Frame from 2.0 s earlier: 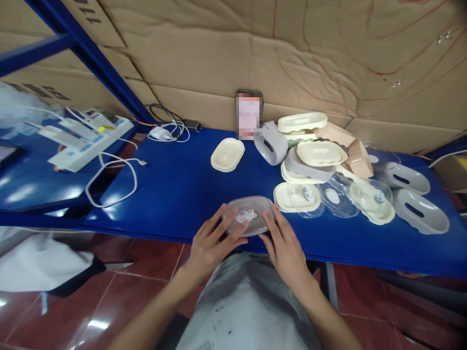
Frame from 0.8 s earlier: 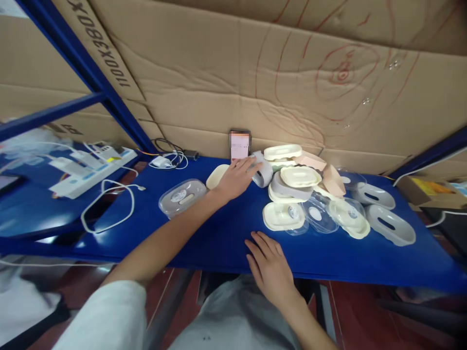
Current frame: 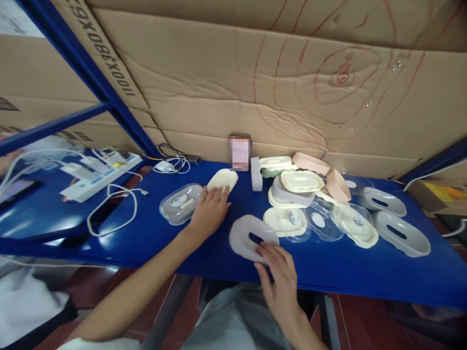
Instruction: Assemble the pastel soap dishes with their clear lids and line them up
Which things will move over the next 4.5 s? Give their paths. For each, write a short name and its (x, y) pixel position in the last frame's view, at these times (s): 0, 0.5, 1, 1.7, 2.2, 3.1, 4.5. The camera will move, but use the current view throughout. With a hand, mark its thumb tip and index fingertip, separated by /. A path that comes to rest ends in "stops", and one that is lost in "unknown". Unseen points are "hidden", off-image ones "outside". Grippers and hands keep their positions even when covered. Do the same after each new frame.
grey slotted soap dish: (253, 237) (244, 240) (237, 246) (249, 252) (248, 251) (246, 252) (188, 229)
cream soap dish base: (223, 182) (226, 250) hidden hidden hidden hidden hidden
clear lid with sticker: (296, 223) (296, 223) (296, 223) (283, 237) (250, 250) (247, 250) (188, 226)
cream soap dish base: (283, 221) (283, 221) (283, 221) (263, 219) (263, 220) (263, 220) (255, 242)
left hand: (229, 201)/(233, 190) (221, 260)/(222, 240) (223, 262)/(229, 246) (237, 270)/(240, 239) (237, 272)/(238, 233) (235, 272)/(234, 237) (248, 258)/(256, 254)
right hand: (261, 263)/(255, 249) (255, 265)/(247, 251) (258, 263)/(254, 245) (290, 257)/(286, 240) (260, 275)/(251, 261) (256, 280)/(248, 258) (295, 231)/(287, 218)

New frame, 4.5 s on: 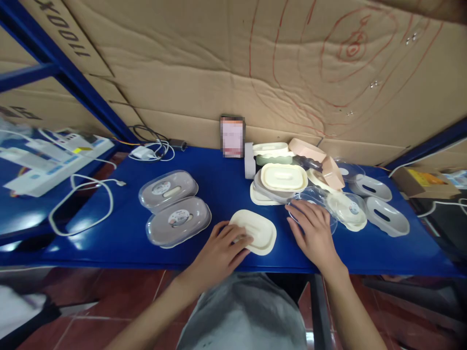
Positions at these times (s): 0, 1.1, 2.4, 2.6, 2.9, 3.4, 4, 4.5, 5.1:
grey slotted soap dish: (179, 222) (179, 222) (179, 222) (179, 222) (179, 222) (179, 222) (179, 222) (179, 222) (175, 186)
clear lid with sticker: (179, 219) (179, 219) (179, 219) (179, 219) (179, 219) (179, 219) (179, 219) (179, 219) (173, 183)
grey slotted soap dish: (271, 191) (247, 233) (251, 241) (251, 242) (250, 244) (249, 243) (248, 243) (244, 246) (195, 220)
clear lid with sticker: (310, 211) (310, 211) (298, 230) (261, 245) (252, 255) (249, 243) (247, 242) (244, 244) (195, 218)
left hand: (246, 248)/(253, 243) (239, 252)/(245, 234) (238, 259)/(243, 229) (240, 260)/(242, 226) (242, 263)/(246, 235) (245, 270)/(248, 238) (241, 268)/(245, 230) (190, 237)/(179, 212) (163, 203)/(170, 182)
right hand: (293, 220)/(286, 207) (257, 255)/(250, 249) (325, 249)/(319, 238) (294, 228)/(287, 226) (270, 224)/(265, 220) (262, 212)/(261, 207) (253, 264)/(245, 238) (247, 268)/(239, 244) (196, 241)/(187, 216)

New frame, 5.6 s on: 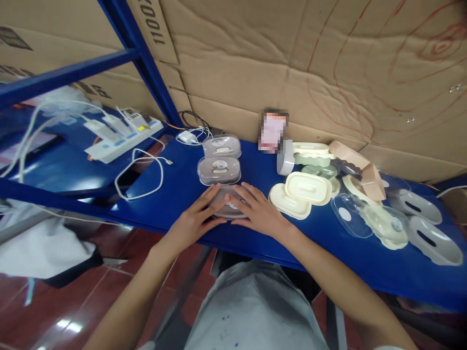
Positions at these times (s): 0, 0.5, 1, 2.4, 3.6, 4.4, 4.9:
grey slotted soap dish: (228, 202) (227, 203) (215, 195) stops
clear lid with sticker: (229, 201) (229, 202) (217, 193) stops
cream soap dish base: (287, 203) (287, 203) (287, 203) (270, 221) hidden hidden hidden
grey slotted soap dish: (285, 157) (285, 157) (285, 157) (308, 204) (273, 227) (273, 227) (274, 233)
cream soap dish base: (310, 148) (310, 148) (310, 148) (310, 148) (310, 148) (296, 187) (274, 193)
left hand: (223, 219)/(230, 197) (221, 221)/(225, 198) (221, 215)/(231, 202) (258, 236)/(262, 231) (258, 241)/(267, 228) (259, 241)/(265, 228) (259, 244)/(266, 235)
right hand: (231, 222)/(227, 197) (229, 223)/(225, 195) (299, 221)/(299, 203) (330, 206)/(330, 196) (320, 198)/(312, 183) (305, 210)/(300, 201) (344, 220)/(351, 209)

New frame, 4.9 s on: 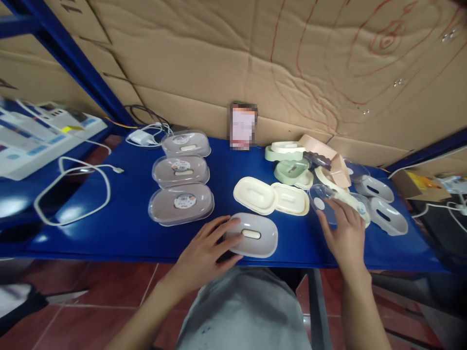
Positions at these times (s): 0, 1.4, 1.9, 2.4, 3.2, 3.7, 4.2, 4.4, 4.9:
grey slotted soap dish: (252, 235) (258, 238) (253, 236) (252, 238) (181, 140) stops
clear lid with sticker: (323, 204) (290, 241) (254, 234) (254, 235) (178, 134) stops
cream soap dish base: (255, 195) (255, 195) (255, 195) (255, 195) (255, 195) (248, 199) (258, 230) (259, 230) (264, 236)
pink slotted soap dish: (340, 171) (340, 171) (340, 171) (340, 171) (340, 171) (340, 171) (340, 171) (340, 171) (352, 169)
left hand: (238, 250)/(244, 238) (246, 256)/(249, 223) (246, 258)/(245, 216) (247, 261)/(247, 219) (179, 155)/(153, 121) (249, 225)/(257, 218) (254, 248)/(265, 239) (254, 246)/(265, 235) (253, 253)/(265, 232)
right hand: (318, 210)/(323, 199) (290, 263)/(291, 239) (258, 258)/(251, 237) (258, 262)/(253, 240) (269, 246)/(265, 227) (302, 227)/(299, 213) (334, 214)/(345, 202) (340, 214)/(343, 198) (345, 193)/(355, 182)

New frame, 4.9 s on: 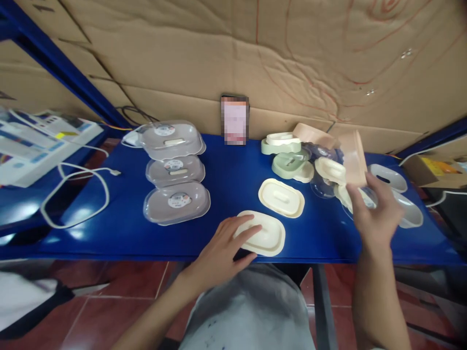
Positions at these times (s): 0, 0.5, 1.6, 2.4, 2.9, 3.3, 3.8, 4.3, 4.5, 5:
pink slotted soap dish: (353, 158) (263, 229) (266, 234) (265, 234) (258, 227) (167, 173) stops
clear lid with sticker: (357, 202) (357, 202) (310, 231) (268, 231) (260, 225) (165, 166) (162, 163) stops
cream soap dish base: (282, 197) (282, 197) (282, 197) (282, 197) (282, 197) (282, 197) (282, 197) (282, 197) (282, 197) (257, 207)
cream soap dish base: (331, 171) (331, 171) (331, 171) (331, 171) (331, 171) (331, 171) (331, 171) (331, 171) (331, 171) (301, 195)
left hand: (251, 250)/(261, 229) (254, 249)/(258, 234) (252, 249)/(255, 219) (255, 251)/(257, 218) (247, 244)/(242, 216) (168, 190)/(138, 162) (181, 207)/(136, 179) (229, 237)/(236, 217) (265, 237)/(272, 212) (244, 224)/(251, 216)
right hand: (346, 185)/(357, 172) (277, 257)/(268, 242) (303, 247)/(310, 227) (267, 254)/(263, 239) (276, 260)/(284, 225) (275, 235)/(275, 216) (273, 234)/(272, 216) (316, 207)/(316, 190) (336, 185)/(336, 173) (303, 216)/(296, 208)

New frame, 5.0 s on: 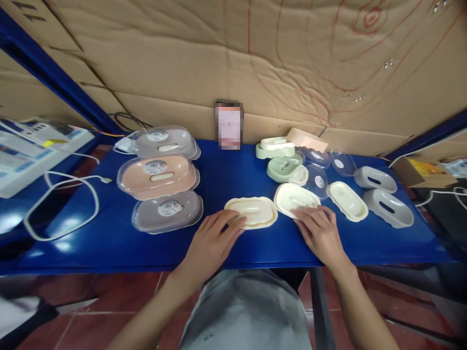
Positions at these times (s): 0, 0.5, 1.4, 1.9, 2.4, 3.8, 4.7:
cream soap dish base: (252, 212) (246, 191) stops
green slotted soap dish: (283, 168) (282, 168) (271, 227) (265, 233) (262, 237) (226, 199) (228, 192)
clear lid with sticker: (316, 182) (316, 182) (316, 182) (316, 182) (319, 202) (223, 198) (230, 185)
green slotted soap dish: (275, 151) (275, 151) (275, 151) (275, 151) (275, 151) (275, 151) (248, 161)
left hand: (239, 230)/(247, 221) (232, 195)/(235, 178) (254, 254)/(261, 236) (253, 254)/(252, 245) (251, 254)/(246, 245) (220, 224)/(204, 199) (228, 206)/(214, 189)
right hand: (298, 220)/(291, 212) (286, 183)/(279, 174) (268, 260)/(260, 242) (294, 235)/(290, 217) (324, 218)/(331, 205) (251, 200)/(247, 182) (256, 169)/(252, 170)

